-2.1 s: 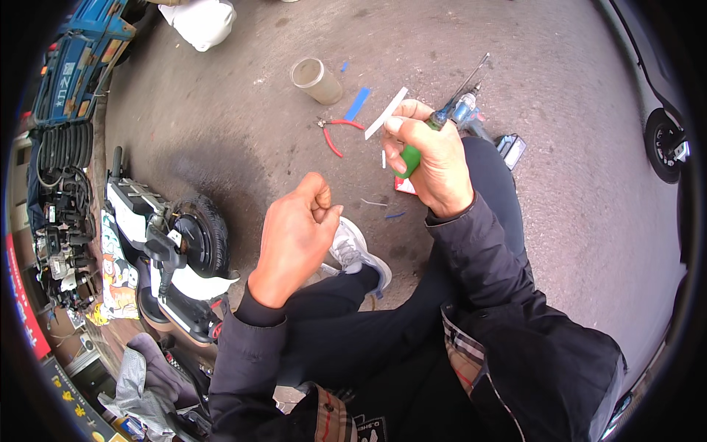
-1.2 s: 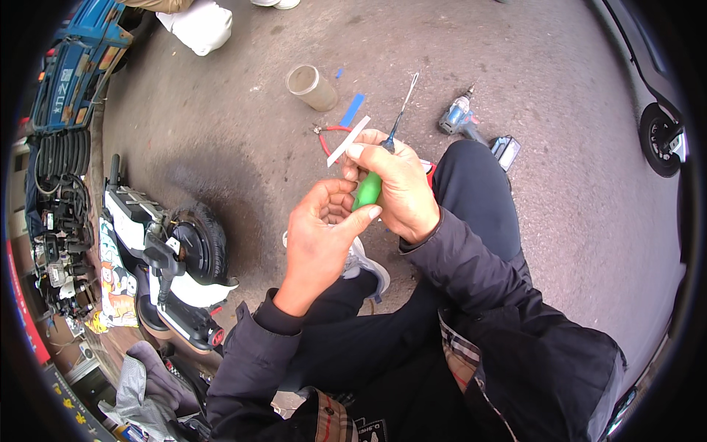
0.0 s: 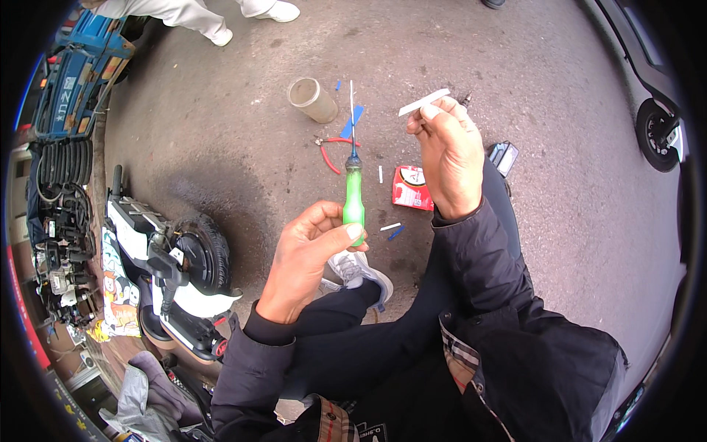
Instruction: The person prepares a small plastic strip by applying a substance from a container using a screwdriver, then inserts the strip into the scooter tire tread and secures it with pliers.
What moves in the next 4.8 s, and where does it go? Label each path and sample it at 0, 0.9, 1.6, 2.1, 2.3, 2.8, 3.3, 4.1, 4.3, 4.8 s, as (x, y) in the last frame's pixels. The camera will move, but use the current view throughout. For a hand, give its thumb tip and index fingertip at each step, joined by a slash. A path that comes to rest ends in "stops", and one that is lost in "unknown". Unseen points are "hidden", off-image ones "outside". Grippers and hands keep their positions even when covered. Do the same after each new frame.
green-handled tire plug insertion tool: (353, 166) (345, 178) (343, 177) (344, 176) (343, 175) (351, 171) (363, 178) (374, 189) stops
white tire repair strip: (424, 102) (367, 134) (365, 137) (370, 134) (362, 139) (374, 129) (406, 104) (409, 104) (407, 105) (402, 105)
left hand: (353, 228)/(355, 217) (372, 232)/(359, 220) (371, 231)/(359, 220) (371, 229)/(359, 218) (371, 229)/(359, 218) (372, 227)/(359, 220) (385, 236)/(374, 204) (394, 248)/(383, 221) stops
right hand: (430, 108)/(421, 105) (366, 152)/(361, 144) (364, 152)/(359, 146) (363, 156)/(360, 148) (363, 153)/(359, 145) (374, 147)/(367, 139) (413, 113)/(406, 110) (402, 118)/(401, 110) (398, 119)/(397, 108) (395, 118)/(395, 111)

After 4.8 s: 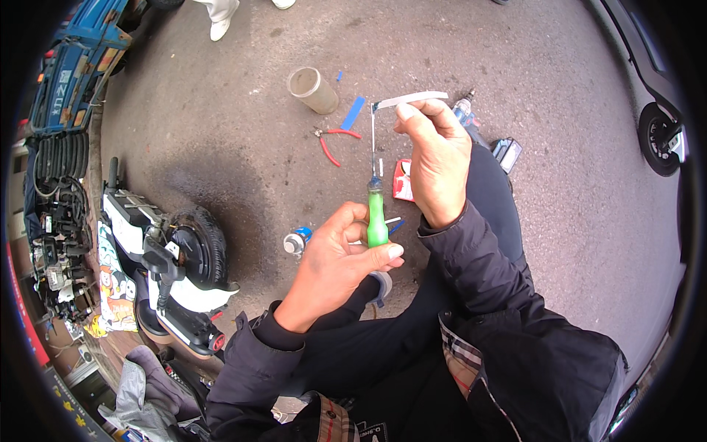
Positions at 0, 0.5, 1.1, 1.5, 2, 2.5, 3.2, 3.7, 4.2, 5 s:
white tire repair strip: (411, 98) (402, 105) (401, 109) (406, 108) (411, 111) (418, 111) (417, 116) (420, 118) (422, 120) (412, 121)
left hand: (395, 248)/(382, 221) (397, 248)/(376, 224) (399, 249)/(377, 226) (398, 251)/(377, 228) (395, 250)/(375, 229) (394, 246)/(373, 226) (396, 244)/(374, 225) (395, 245)/(374, 224) (394, 249)/(372, 229) (382, 252)/(366, 227)
right hand: (403, 111)/(402, 104) (394, 119)/(394, 114) (395, 118)/(395, 120) (406, 116)/(403, 116) (413, 120)/(412, 112) (408, 127)/(409, 109) (399, 120)/(405, 113) (397, 122)/(408, 114) (398, 123)/(403, 119) (389, 129)/(403, 127)

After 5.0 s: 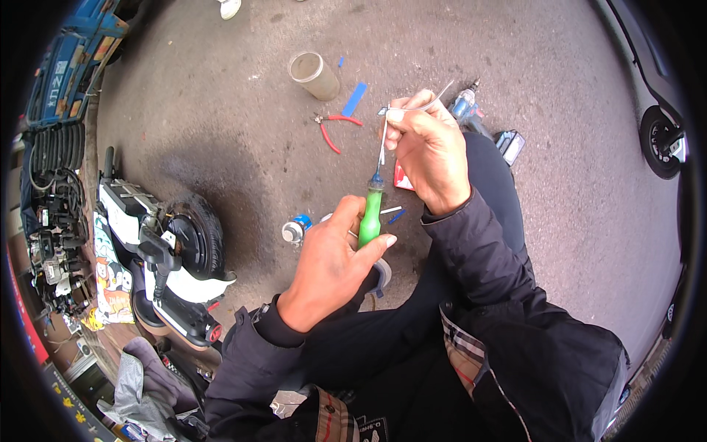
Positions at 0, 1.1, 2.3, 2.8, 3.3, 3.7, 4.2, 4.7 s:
green-handled tire plug insertion tool: (376, 185) (330, 156) (357, 174) (356, 171) (351, 166) (351, 162) (338, 158) (344, 165)
white tire repair strip: (421, 107) (351, 89) (379, 92) (373, 88) (376, 87) (389, 88) (377, 84) (389, 96)
left hand: (386, 241)/(370, 216) (347, 211)/(325, 190) (352, 206)/(341, 192) (354, 201)/(345, 192) (349, 198)/(342, 189) (351, 192)/(342, 183) (333, 189)/(325, 179) (333, 194)/(324, 182)
right hand: (397, 114)/(411, 113) (396, 113)/(387, 106) (406, 106)/(399, 103) (413, 109)/(405, 101) (424, 108)/(413, 102) (431, 111)/(419, 105) (439, 89)/(414, 81) (406, 105)/(398, 102)

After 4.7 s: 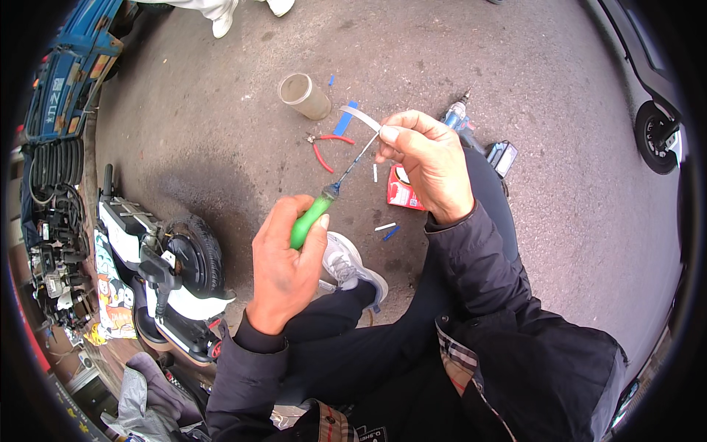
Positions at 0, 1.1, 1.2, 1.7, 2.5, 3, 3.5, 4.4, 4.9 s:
green-handled tire plug insertion tool: (330, 193) (306, 195) (301, 197) (325, 217) (332, 219) (298, 200) (311, 207) (241, 197) (161, 186)
white tire repair strip: (372, 124) (362, 131) (358, 129) (392, 170) (392, 164) (352, 151) (369, 162) (279, 133) hidden
left hand: (321, 222)/(312, 211) (299, 226)/(294, 216) (295, 228)/(290, 217) (310, 245)/(305, 230) (317, 247)/(312, 231) (289, 225)/(284, 216) (300, 233)/(295, 223) (234, 221)/(229, 209) (165, 214)/(168, 206)
right hand: (390, 132)/(382, 128) (405, 151)/(392, 144) (421, 135)/(400, 131) (387, 152)/(379, 151) (387, 145)/(379, 144) (413, 111)/(405, 114) (374, 163)/(373, 161) (386, 123)/(394, 139) (314, 238)/(307, 195)

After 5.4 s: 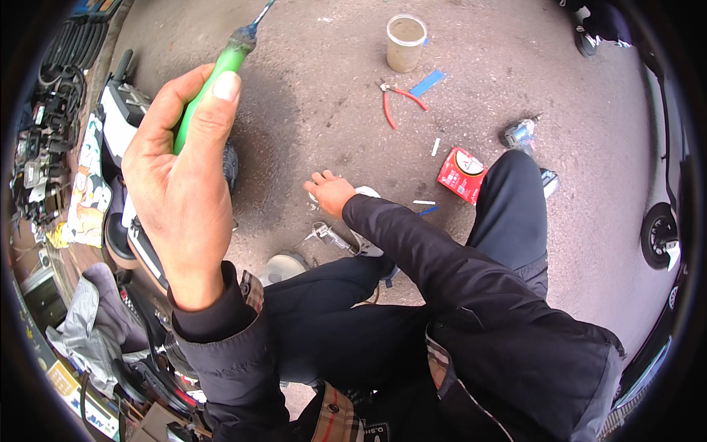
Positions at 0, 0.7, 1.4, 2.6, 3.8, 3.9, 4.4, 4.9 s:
green-handled tire plug insertion tool: (242, 42) (395, 123) (402, 113) (422, 105) (422, 105) (421, 105) (431, 100) (429, 101)
white tire repair strip: hidden (436, 126) (440, 116) (457, 109) (459, 108) (459, 109) (470, 104) (468, 107)
small blue-labelled metal glue can: (385, 157) (466, 116) stops
glue can cap with applicator brush: (386, 155) (470, 110) (476, 110) (500, 117) (502, 119) (507, 118) stops
left hand: (228, 82)/(224, 74) (380, 125)/(376, 115) (394, 116)/(391, 112) (411, 108)/(408, 105) (409, 108)/(411, 104) (409, 108)/(410, 104) (420, 105)/(419, 101) (417, 106)/(419, 101)
right hand: (323, 198)/(308, 183) (466, 121)/(478, 89) (471, 116)/(477, 101) (501, 125)/(509, 108) (502, 128)/(509, 115) (506, 127)/(514, 112) (508, 129)/(515, 113) (510, 123)/(517, 108)

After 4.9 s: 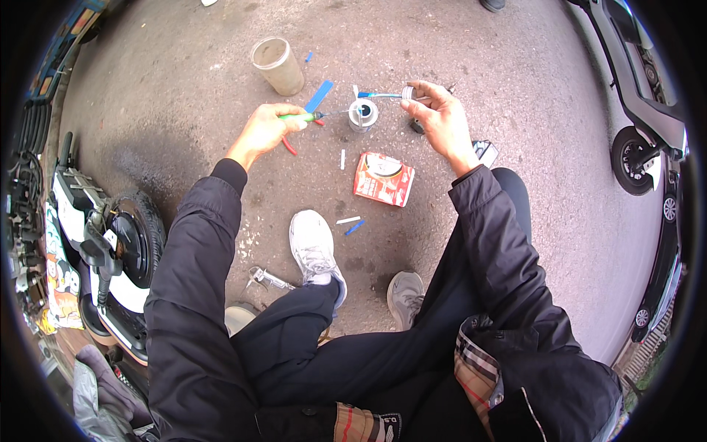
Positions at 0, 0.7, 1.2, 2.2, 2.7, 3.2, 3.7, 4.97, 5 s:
glue can cap with applicator brush: (401, 95) (397, 94) (400, 98) (401, 98) (401, 102) (402, 103) (399, 106) (419, 92) (419, 92)
left hand: (302, 125)/(306, 119) (299, 126)/(302, 116) (298, 124)/(301, 115) (299, 122)/(302, 112) (301, 117)/(301, 110) (301, 118)/(302, 112) (299, 116)/(301, 114) (293, 112)/(301, 96) (295, 112)/(304, 95)
right hand: (404, 106)/(411, 87) (401, 102)/(407, 87) (403, 104)/(409, 91) (405, 103)/(410, 91) (406, 108)/(411, 94) (405, 107)/(411, 94) (403, 109)/(409, 96) (426, 95)/(426, 83) (425, 95)/(426, 82)

